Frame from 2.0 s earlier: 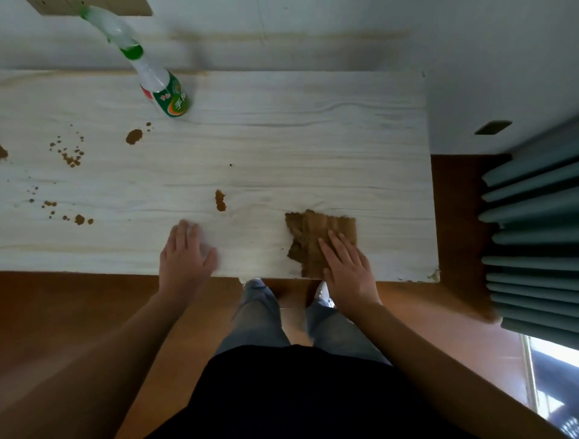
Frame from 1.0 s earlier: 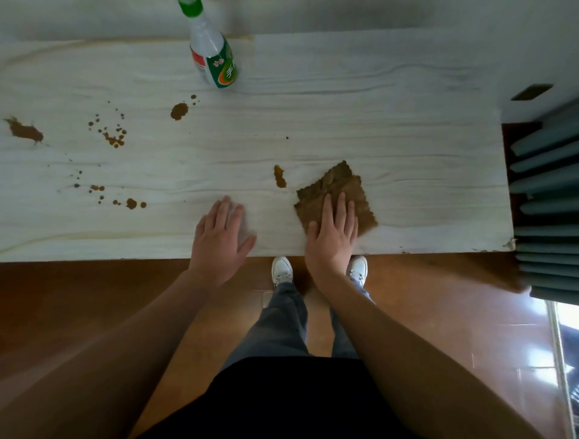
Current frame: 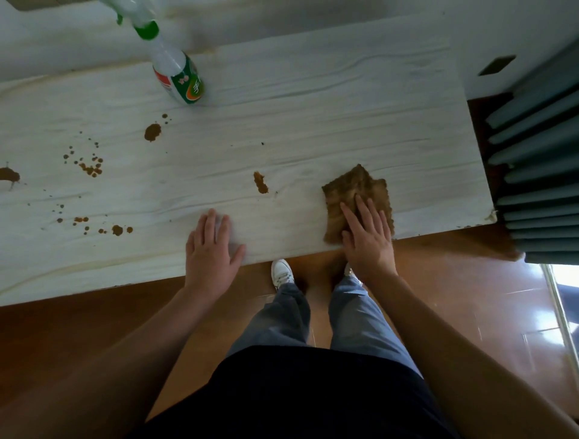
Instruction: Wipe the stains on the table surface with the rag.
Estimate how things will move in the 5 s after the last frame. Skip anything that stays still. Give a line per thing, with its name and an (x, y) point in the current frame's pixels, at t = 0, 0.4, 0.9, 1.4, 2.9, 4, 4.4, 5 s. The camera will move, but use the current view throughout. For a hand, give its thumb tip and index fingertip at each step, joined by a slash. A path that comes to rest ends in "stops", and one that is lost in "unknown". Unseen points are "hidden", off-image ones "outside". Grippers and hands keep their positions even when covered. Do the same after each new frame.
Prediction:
brown rag: (356, 205) (410, 206) (431, 202) (468, 197) (277, 123) (295, 111) (274, 46) (284, 92)
left hand: (243, 245)/(223, 217) (251, 242)/(226, 219) (331, 232)/(314, 209) (366, 233)/(351, 206) (219, 208)/(201, 181) stops
right hand: (347, 231)/(347, 204) (393, 233)/(393, 205) (419, 229)/(420, 203) (455, 223)/(455, 196) (267, 151)/(264, 123) (289, 138)/(288, 117) (267, 67)/(265, 43) (283, 124)/(275, 100)

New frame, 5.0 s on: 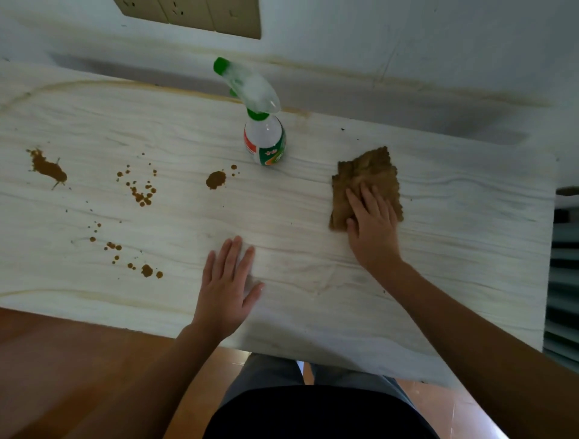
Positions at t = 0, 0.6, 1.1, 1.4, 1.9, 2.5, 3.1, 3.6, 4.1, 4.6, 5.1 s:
brown rag: (365, 188) (343, 132) (427, 174) (409, 255) (397, 179) (328, 233) (384, 198) (306, 215) (341, 245) (407, 287) (294, 290)
left hand: (260, 283)/(247, 249) (262, 281)/(248, 247) (266, 282)/(248, 249) (270, 281)/(248, 248) (269, 281)/(248, 248) (267, 280)/(247, 248) (266, 282)/(248, 250) (251, 286)/(247, 249) (244, 290)/(243, 254) stops
right hand: (351, 219)/(353, 191) (335, 151)/(333, 127) (413, 201)/(418, 176) (393, 288)/(397, 260) (386, 206)/(385, 179) (325, 274)/(321, 244) (374, 224)/(375, 193) (286, 248)/(287, 218) (328, 272)/(331, 243) (380, 305)/(403, 282) (272, 327)/(274, 290)

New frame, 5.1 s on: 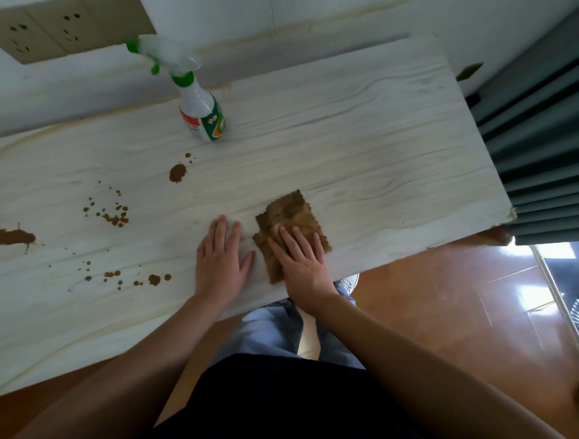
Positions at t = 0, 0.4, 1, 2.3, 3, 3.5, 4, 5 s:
brown rag: (291, 234) (373, 200) (419, 221) (228, 263) stops
green and white spray bottle: (199, 107) (199, 107) (199, 107) (199, 107) (199, 107) (248, 84) (323, 90) (318, 88)
left hand: (252, 251)/(234, 225) (252, 253)/(234, 224) (284, 267)/(268, 245) (180, 264)/(163, 241) (186, 245)/(164, 229) (186, 243)/(165, 229) (188, 242)/(167, 230) (179, 260)/(162, 234)
right hand: (289, 270)/(273, 237) (366, 224)/(367, 196) (414, 253)/(407, 223) (224, 295)/(209, 267) (204, 126)/(226, 94) (238, 102)/(255, 75) (312, 111)/(331, 86) (224, 284)/(218, 261)

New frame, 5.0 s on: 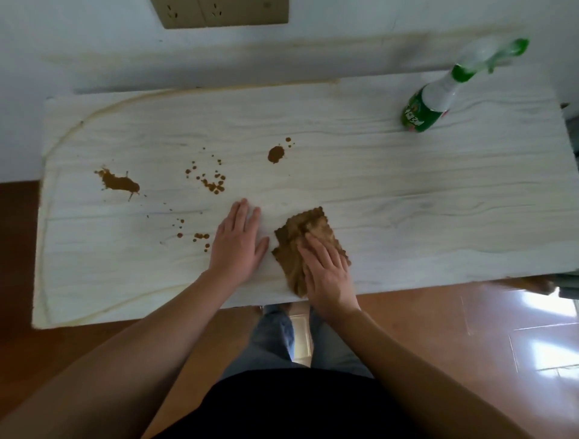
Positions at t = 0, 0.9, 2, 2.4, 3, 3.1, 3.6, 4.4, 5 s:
brown rag: (309, 249) (332, 134) (325, 135) (273, 143) (322, 107) (307, 92) (317, 174) (292, 109) (317, 196)
left hand: (267, 236)/(254, 208) (282, 219)/(261, 196) (283, 219)/(261, 197) (279, 227)/(257, 208) (286, 252)/(268, 227) stops
right hand: (308, 267)/(304, 245) (328, 148)/(332, 124) (331, 151)/(324, 130) (275, 170)/(268, 146) (322, 126)/(322, 103) (305, 107)/(306, 84) (317, 205)/(314, 176) (290, 131)/(287, 110) (318, 218)/(314, 189)

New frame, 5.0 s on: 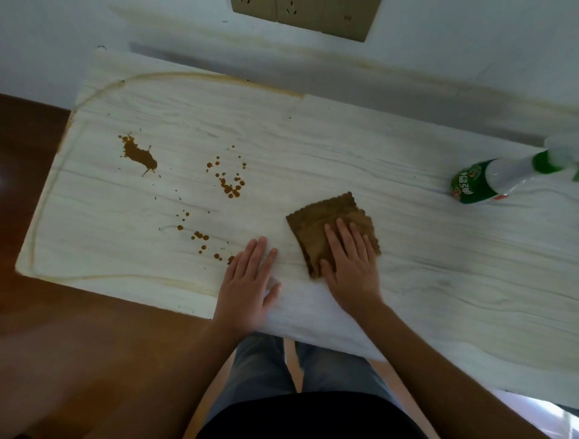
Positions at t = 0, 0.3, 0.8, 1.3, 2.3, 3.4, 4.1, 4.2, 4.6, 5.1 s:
brown rag: (332, 234) (390, 156) (388, 194) (373, 289) (274, 282) (263, 278) (216, 244) (250, 238) (165, 260) (224, 236)
left hand: (277, 283)/(270, 249) (278, 283)/(270, 248) (280, 285)/(271, 248) (278, 283)/(272, 252) (142, 282)/(140, 254) (126, 267)/(125, 234) (106, 242)/(109, 209) stops
right hand: (325, 258)/(332, 226) (376, 174)/(391, 150) (369, 219)/(384, 193) (355, 311)/(371, 281) (259, 313)/(272, 279) (237, 288)/(267, 267) (203, 266)/(232, 243) (234, 258)/(265, 240) (134, 283)/(160, 256) (203, 247)/(233, 227)

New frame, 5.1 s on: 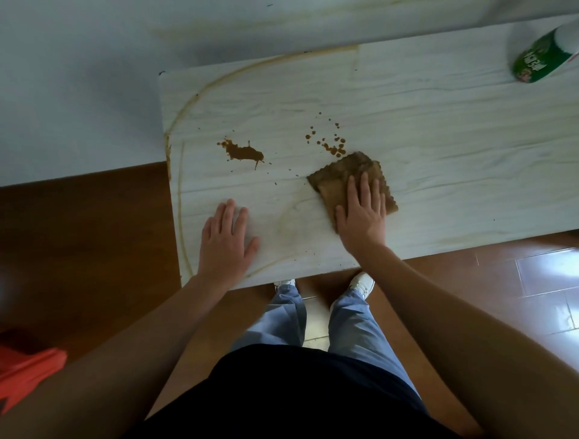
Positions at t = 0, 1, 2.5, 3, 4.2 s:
brown rag: (353, 188) (304, 225) (336, 146) (314, 191) (327, 94)
left hand: (256, 237)/(240, 209) (255, 238)/(241, 208) (270, 225)/(242, 208) (273, 223)/(243, 211) (278, 220)/(246, 211)
right hand: (339, 205)/(356, 179) (296, 256)/(295, 222) (340, 171)/(335, 141) (323, 220)/(305, 197) (330, 114)/(326, 90)

